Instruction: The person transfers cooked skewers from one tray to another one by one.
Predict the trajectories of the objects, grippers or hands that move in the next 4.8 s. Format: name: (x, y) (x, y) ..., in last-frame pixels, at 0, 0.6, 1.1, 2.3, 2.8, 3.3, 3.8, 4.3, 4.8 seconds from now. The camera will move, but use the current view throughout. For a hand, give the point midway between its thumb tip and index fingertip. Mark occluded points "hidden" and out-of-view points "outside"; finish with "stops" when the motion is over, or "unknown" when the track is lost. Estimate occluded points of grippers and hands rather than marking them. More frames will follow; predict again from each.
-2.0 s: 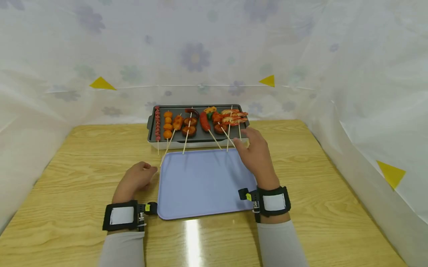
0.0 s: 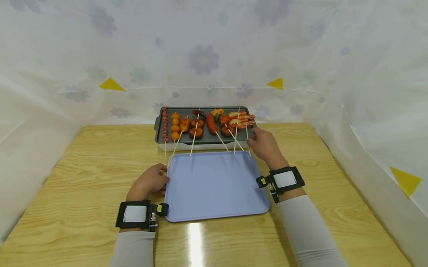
shrimp skewer: (246, 124) (247, 125) (249, 126) (250, 127) (252, 124) (254, 123) (254, 125) (255, 135) (257, 151)
right hand: (251, 135) (251, 142) (255, 141) (256, 142) (258, 139) (260, 137) (261, 141) (263, 155) (266, 169)

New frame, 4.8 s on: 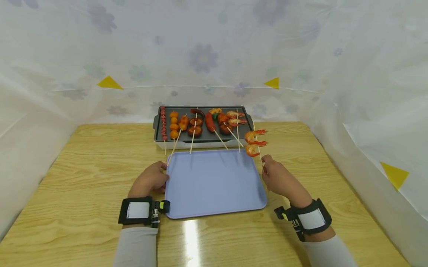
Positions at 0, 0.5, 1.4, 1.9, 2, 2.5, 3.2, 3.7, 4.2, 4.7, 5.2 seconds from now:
shrimp skewer: (255, 148) (253, 160) (249, 168) stops
right hand: (264, 165) (263, 178) (260, 190) (256, 177) (255, 174) (254, 169) (252, 141) (243, 135) stops

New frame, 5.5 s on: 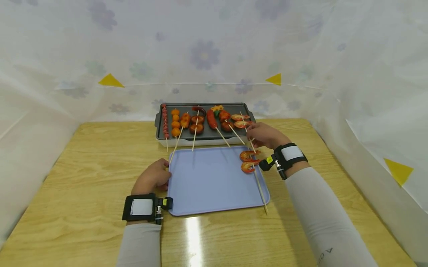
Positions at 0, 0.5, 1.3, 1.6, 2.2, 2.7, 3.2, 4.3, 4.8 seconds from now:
shrimp skewer: (243, 124) (244, 125) (249, 123) (249, 123) (250, 129) (253, 138) (252, 151) (244, 166) (243, 166)
right hand: (248, 135) (248, 138) (254, 139) (255, 138) (255, 144) (260, 155) (260, 167) (252, 181) (250, 180)

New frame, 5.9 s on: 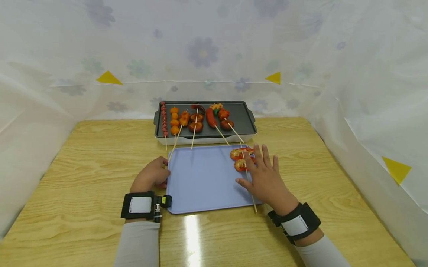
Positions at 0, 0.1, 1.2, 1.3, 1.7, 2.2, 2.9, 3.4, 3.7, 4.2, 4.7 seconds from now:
mixed vegetable and meat skewer: (224, 114) (224, 114) (224, 114) (224, 114) (224, 114) (224, 115) (224, 116) (226, 115) (227, 114) (230, 112) (235, 114)
right hand: (243, 166) (243, 163) (243, 135) (242, 133) (238, 127) (235, 130) (233, 136) (233, 138) (234, 138) (236, 139) (240, 143)

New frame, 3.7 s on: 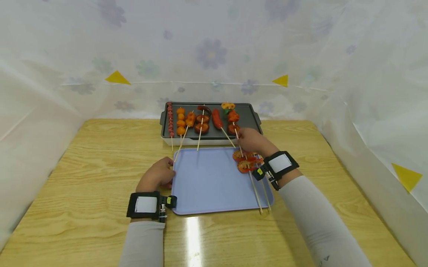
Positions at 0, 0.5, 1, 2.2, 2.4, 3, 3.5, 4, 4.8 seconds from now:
mixed vegetable and meat skewer: (233, 116) (236, 114) (242, 117) (247, 140) (247, 146) (241, 158) (239, 163) stops
right hand: (239, 140) (242, 141) (246, 146) (254, 171) (255, 177) (252, 190) (250, 193) (244, 195) (234, 173)

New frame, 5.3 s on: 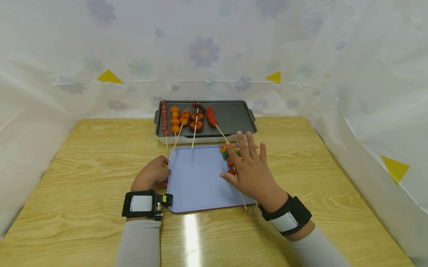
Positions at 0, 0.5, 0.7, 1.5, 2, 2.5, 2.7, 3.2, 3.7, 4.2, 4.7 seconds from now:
red sausage skewer: (211, 117) (211, 117) (211, 117) (211, 117) (215, 121) (218, 122) (218, 119) (219, 120) (219, 129) (221, 146) (220, 154)
right hand: (227, 160) (224, 140) (223, 136) (222, 130) (225, 134) (224, 139) (223, 138) (226, 142) (226, 153) (230, 169) (230, 175)

